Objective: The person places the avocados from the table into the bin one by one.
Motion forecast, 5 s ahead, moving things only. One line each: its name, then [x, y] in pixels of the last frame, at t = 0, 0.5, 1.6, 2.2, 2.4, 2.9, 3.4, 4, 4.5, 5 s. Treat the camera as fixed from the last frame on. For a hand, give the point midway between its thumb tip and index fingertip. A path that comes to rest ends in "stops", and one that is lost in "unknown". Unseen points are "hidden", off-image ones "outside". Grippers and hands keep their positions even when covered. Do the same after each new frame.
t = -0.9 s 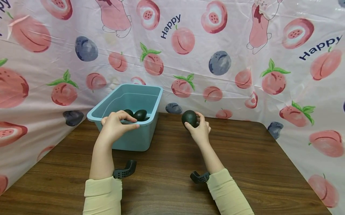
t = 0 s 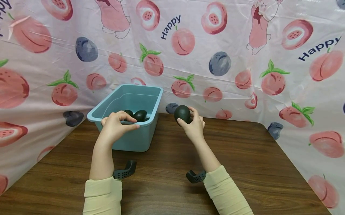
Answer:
dark green avocado: [182, 114] [178, 112] [163, 105] [156, 103] [154, 103] [151, 103] [148, 103] [146, 104] [146, 103] hidden
right hand: [177, 113] [173, 110] [159, 103] [151, 102] [149, 101] [145, 101] [143, 101] stops

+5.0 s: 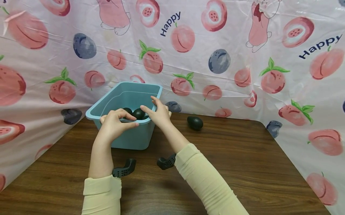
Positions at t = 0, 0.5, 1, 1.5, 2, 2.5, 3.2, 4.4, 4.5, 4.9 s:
right hand: [141, 100] [143, 103] [146, 104] [149, 105] [154, 105] [159, 107] [165, 111] [181, 115] [182, 115] [186, 116]

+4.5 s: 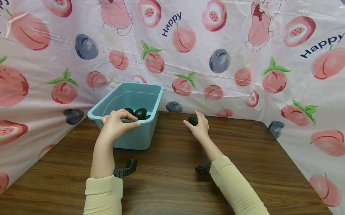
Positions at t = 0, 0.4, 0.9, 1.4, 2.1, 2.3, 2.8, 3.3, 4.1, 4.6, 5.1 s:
right hand: [183, 115] [187, 116] [190, 118] [193, 120] [192, 121] stops

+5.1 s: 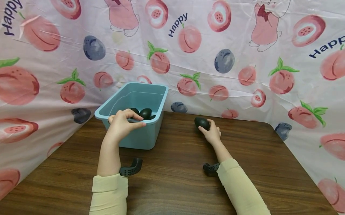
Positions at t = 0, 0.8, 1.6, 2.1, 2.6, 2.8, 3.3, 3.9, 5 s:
dark green avocado: [202, 124] [203, 121] [203, 120] [204, 118] [203, 117] [203, 116] [202, 114] [199, 114] [190, 112]
right hand: [197, 123] [198, 121] [199, 120] [199, 118] [199, 117] [199, 116] [198, 115] [194, 113] [185, 112]

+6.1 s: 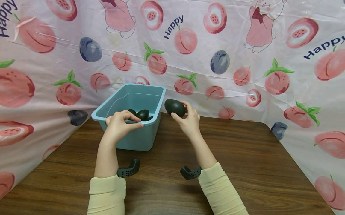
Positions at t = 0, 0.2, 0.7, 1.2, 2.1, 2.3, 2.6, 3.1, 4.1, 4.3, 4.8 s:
dark green avocado: [175, 108] [173, 107] [165, 104] [161, 104] [155, 104] [154, 104] [152, 104] [148, 104] hidden hidden hidden
right hand: [170, 107] [168, 106] [161, 103] [155, 102] [149, 102] [148, 102] [146, 102] [142, 102] [144, 105] [144, 106] [148, 108]

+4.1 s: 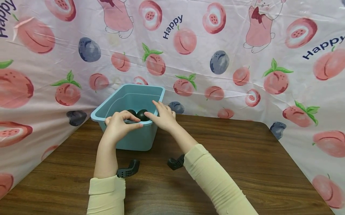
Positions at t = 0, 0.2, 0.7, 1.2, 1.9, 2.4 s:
right hand: [143, 106] [144, 106] [147, 108] [150, 109] [159, 114] [168, 115]

